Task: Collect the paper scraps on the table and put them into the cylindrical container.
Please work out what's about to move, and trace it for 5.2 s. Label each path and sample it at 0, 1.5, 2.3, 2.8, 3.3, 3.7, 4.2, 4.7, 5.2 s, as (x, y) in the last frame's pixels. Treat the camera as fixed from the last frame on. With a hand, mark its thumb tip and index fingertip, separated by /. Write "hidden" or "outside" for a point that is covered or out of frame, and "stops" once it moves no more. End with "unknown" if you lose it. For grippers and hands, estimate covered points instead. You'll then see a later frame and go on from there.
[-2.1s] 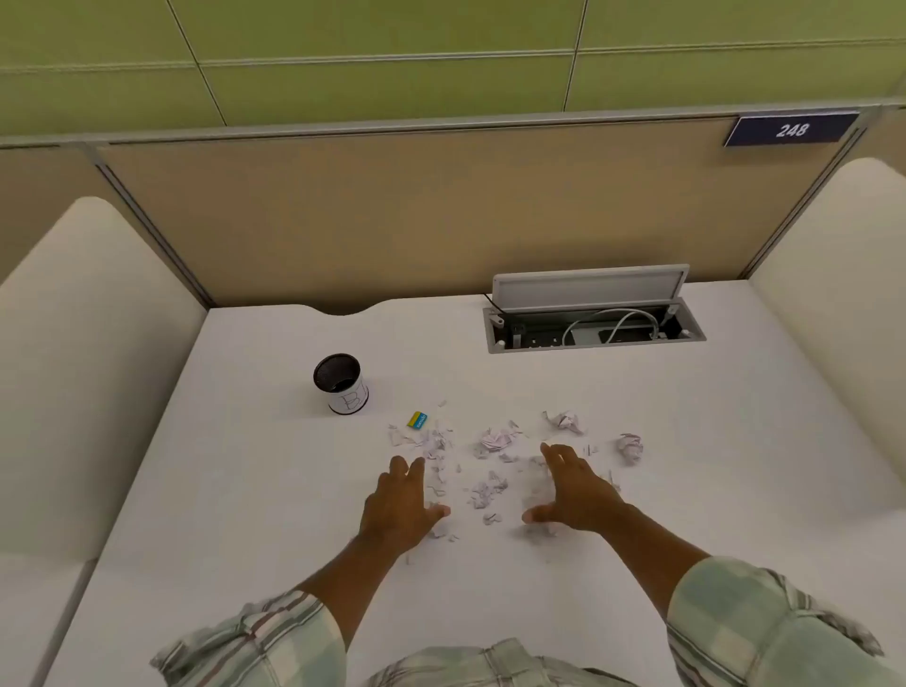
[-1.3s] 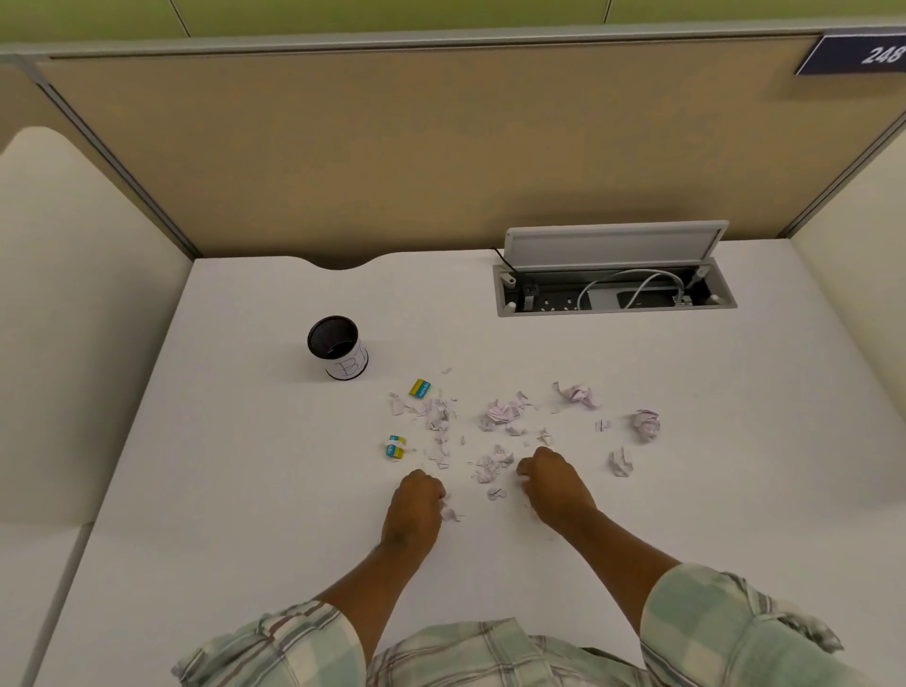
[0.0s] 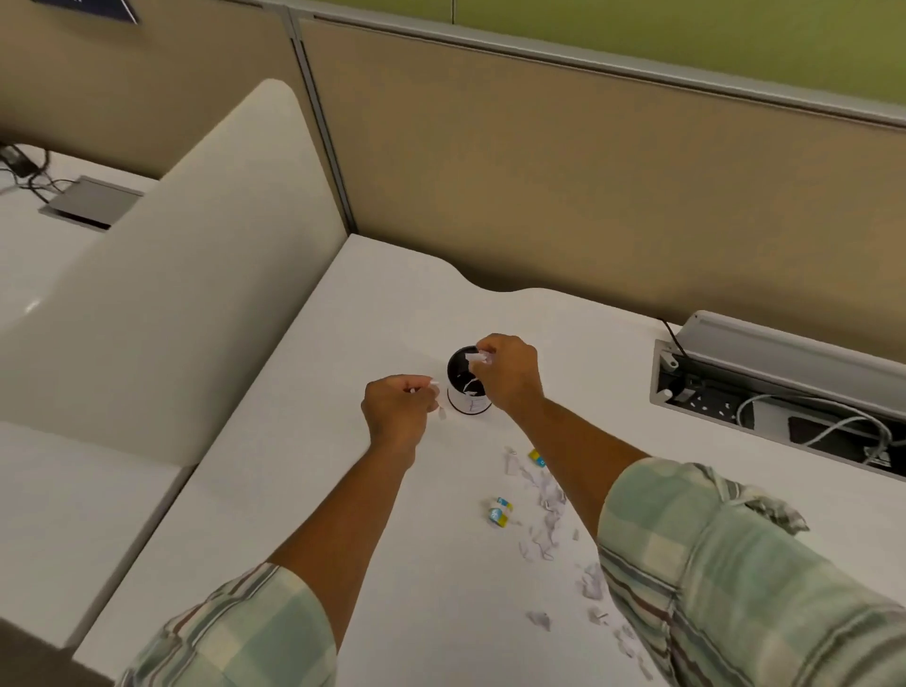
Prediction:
torn white paper scraps: (477, 360) (576, 534) (576, 534) (602, 530) (598, 538) (581, 545) (492, 494) (433, 461) (430, 436)
left hand: (436, 389)/(432, 382) (470, 352)/(481, 358) (596, 515)/(579, 460) (651, 530)/(601, 483) (609, 523)/(614, 500) (590, 539)/(584, 521) (511, 522)/(504, 508) (445, 474)/(434, 463) (442, 444)/(432, 432)
right hand: (477, 365)/(477, 362) (609, 491)/(611, 484) (751, 550)/(785, 532) (661, 547)/(697, 518) (685, 578)/(671, 559) (665, 592)/(666, 579) (593, 498)/(597, 490) (488, 371)/(489, 361) (479, 379)/(472, 363)

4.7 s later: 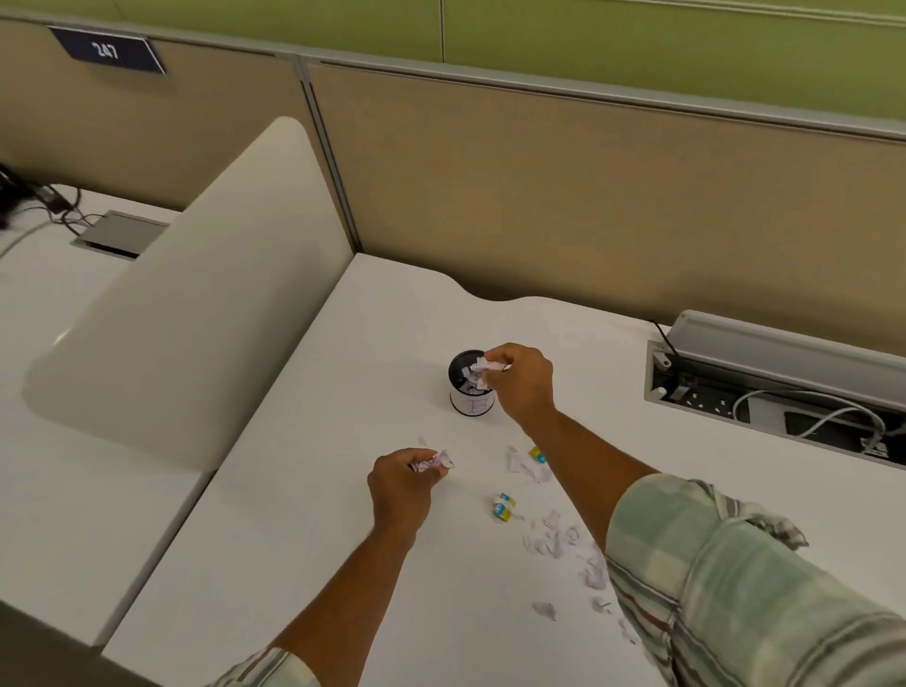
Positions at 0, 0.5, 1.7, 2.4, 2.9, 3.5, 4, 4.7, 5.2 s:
torn white paper scraps: (439, 462) (435, 437) (580, 548) (580, 548) (580, 548) (622, 572) (619, 576) (602, 576) (539, 421)
crumpled paper ball: (817, 597) (817, 597) (817, 597) (817, 597) hidden hidden hidden (647, 589) (541, 421)
left hand: (449, 468)/(439, 459) (445, 440)/(435, 430) (476, 385)/(474, 380) (504, 394)/(499, 365) (606, 572)/(593, 503) (624, 643)/(618, 555) (606, 583)/(605, 567) (555, 567)/(557, 579) (475, 466)/(479, 475)
right hand: (486, 371)/(487, 361) (479, 380)/(471, 365) (608, 509)/(599, 498) (629, 538)/(622, 525) (771, 580)/(779, 558) (736, 654)/(757, 613) (726, 666)/(707, 653) (639, 589)/(642, 577) (533, 432)/(541, 423)

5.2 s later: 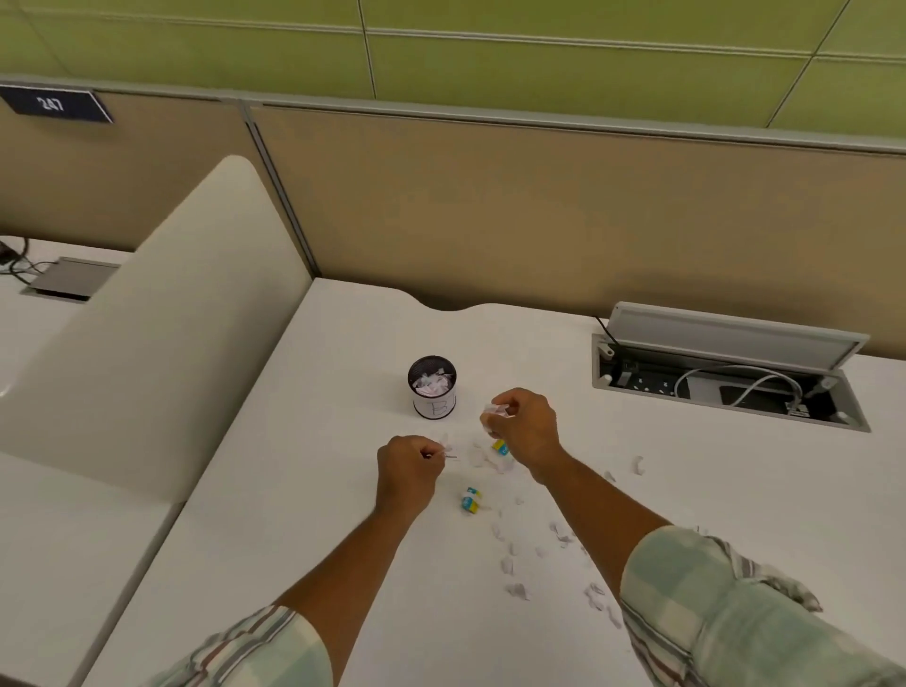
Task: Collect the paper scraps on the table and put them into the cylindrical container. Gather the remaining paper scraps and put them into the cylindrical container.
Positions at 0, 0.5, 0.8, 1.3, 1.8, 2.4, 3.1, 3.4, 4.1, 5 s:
torn white paper scraps: (493, 412) (432, 376) (414, 425) (420, 397) (444, 379) (438, 378) (559, 542) (559, 542) (559, 542) (581, 562)
crumpled paper ball: (494, 412) (427, 368) hidden hidden hidden hidden hidden hidden hidden hidden
left hand: (437, 460)/(441, 468) (401, 433)/(406, 435) (401, 412)/(402, 415) (402, 393)/(407, 390) (424, 370)/(431, 373) (422, 360)/(426, 357) (418, 356)/(424, 355) (456, 390)/(460, 389) (517, 495)/(495, 453) (554, 567)/(540, 536)
right hand: (487, 421)/(494, 413) (433, 366)/(435, 366) (430, 378)/(438, 373) (441, 378)/(433, 373) (471, 384)/(468, 377) (445, 372)/(440, 366) (472, 365)/(465, 362) (516, 397)/(513, 394) (594, 483)/(616, 453) (632, 561)/(636, 518)

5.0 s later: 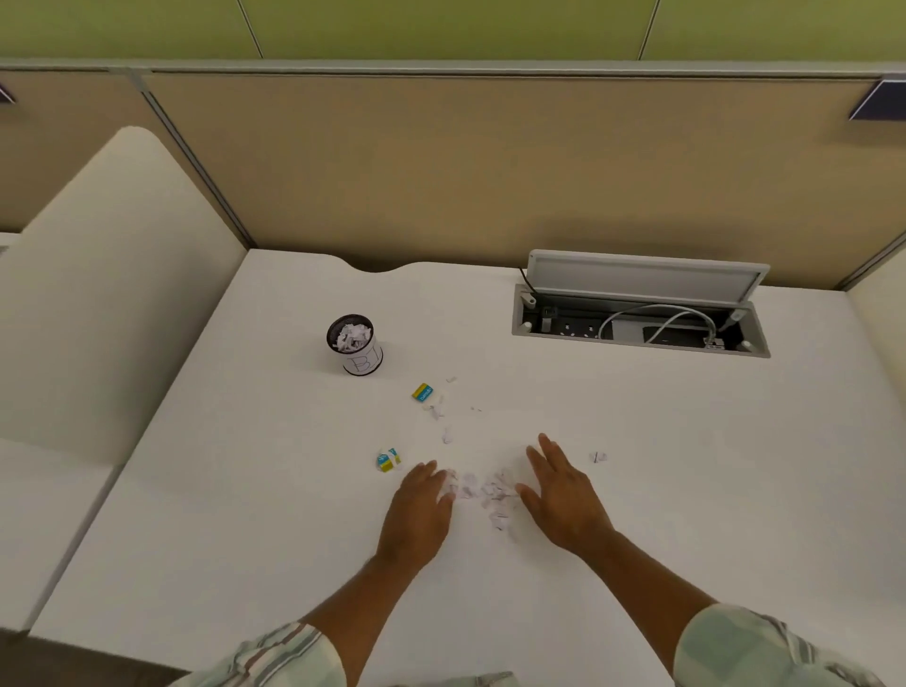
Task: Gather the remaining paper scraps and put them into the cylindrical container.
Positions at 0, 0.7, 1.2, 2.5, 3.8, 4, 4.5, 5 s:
torn white paper scraps: (486, 490) (470, 493) (445, 487) (460, 498) (455, 497) (454, 500) (406, 443) (319, 320)
left hand: (451, 493)/(443, 469) (381, 453)/(385, 452) (399, 441)/(409, 447) (458, 522)/(453, 477) (445, 489)/(444, 493) (445, 502)/(440, 498) (391, 443)/(388, 447) (329, 333)/(325, 338)
right hand: (521, 483)/(533, 447) (517, 508)/(544, 466) (476, 463)/(490, 433) (494, 501)/(480, 466) (476, 494)/(469, 498) (478, 497)/(477, 499) (431, 449)/(439, 446) (354, 333)/(354, 329)

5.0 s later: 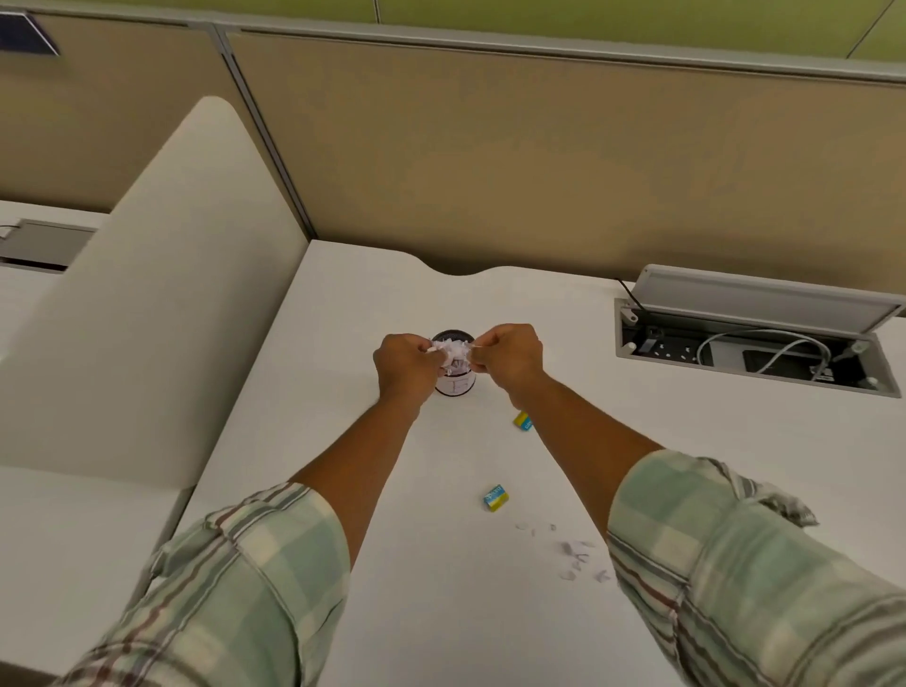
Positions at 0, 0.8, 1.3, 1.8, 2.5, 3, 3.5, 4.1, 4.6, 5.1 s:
torn white paper scraps: (453, 350) (446, 344) (567, 554) (567, 554) (567, 554) (567, 554) (618, 530) (584, 560) (577, 547) (599, 566)
left hand: (444, 357)/(440, 363) (426, 340)/(421, 350) (462, 357)/(448, 346) (448, 356)/(449, 337) (416, 361)/(420, 352) (424, 432)/(425, 418) (482, 524)/(483, 505) (514, 555)/(482, 508) (551, 591)/(525, 531) (592, 613)/(573, 553)
right hand: (473, 359)/(475, 355) (480, 350)/(477, 335) (537, 407)/(521, 401) (549, 467)/(537, 462) (505, 435)/(491, 401) (513, 481)/(489, 436) (577, 563)/(550, 516) (551, 464)/(548, 421) (604, 545)/(576, 500) (655, 593)/(637, 540)

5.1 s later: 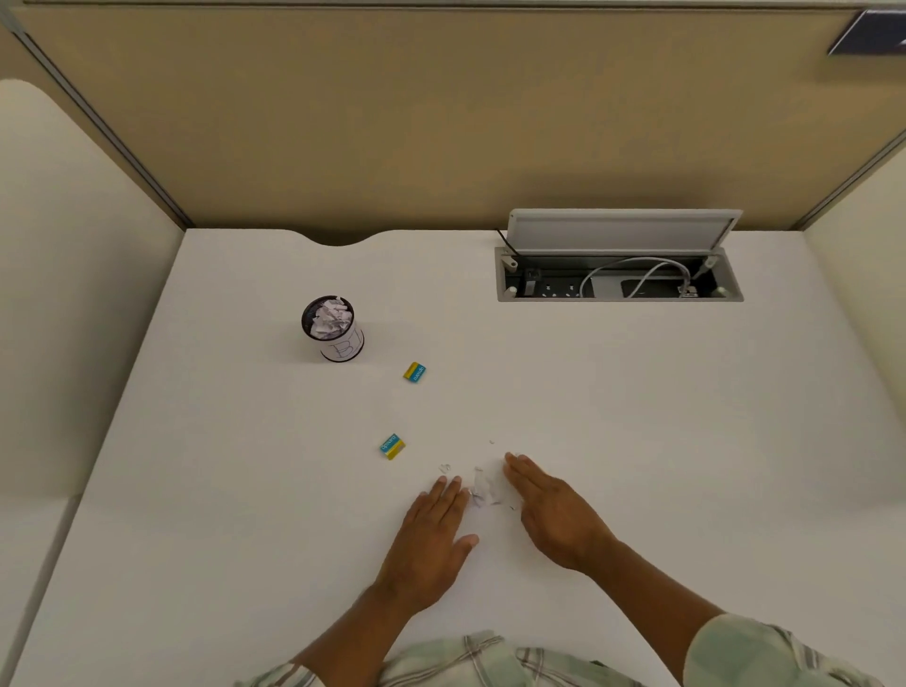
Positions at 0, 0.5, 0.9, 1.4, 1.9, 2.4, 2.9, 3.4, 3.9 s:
torn white paper scraps: (483, 489) (483, 489) (480, 488) (484, 497) (483, 495) (475, 497) (472, 499) (452, 486) (346, 361)
left hand: (473, 529)/(459, 482) (491, 519)/(467, 466) (483, 529)/(476, 486) (471, 509)/(459, 511) (480, 528)/(449, 479) (474, 514)/(465, 496) (467, 496)/(467, 505) (440, 484)/(439, 491) (329, 359)/(328, 362)
right hand: (528, 501)/(513, 459) (504, 487)/(505, 436) (505, 526)/(489, 475) (552, 507)/(540, 497) (531, 475)/(528, 463) (481, 509)/(475, 474) (489, 496)/(481, 502) (460, 492)/(465, 487) (356, 362)/(362, 356)

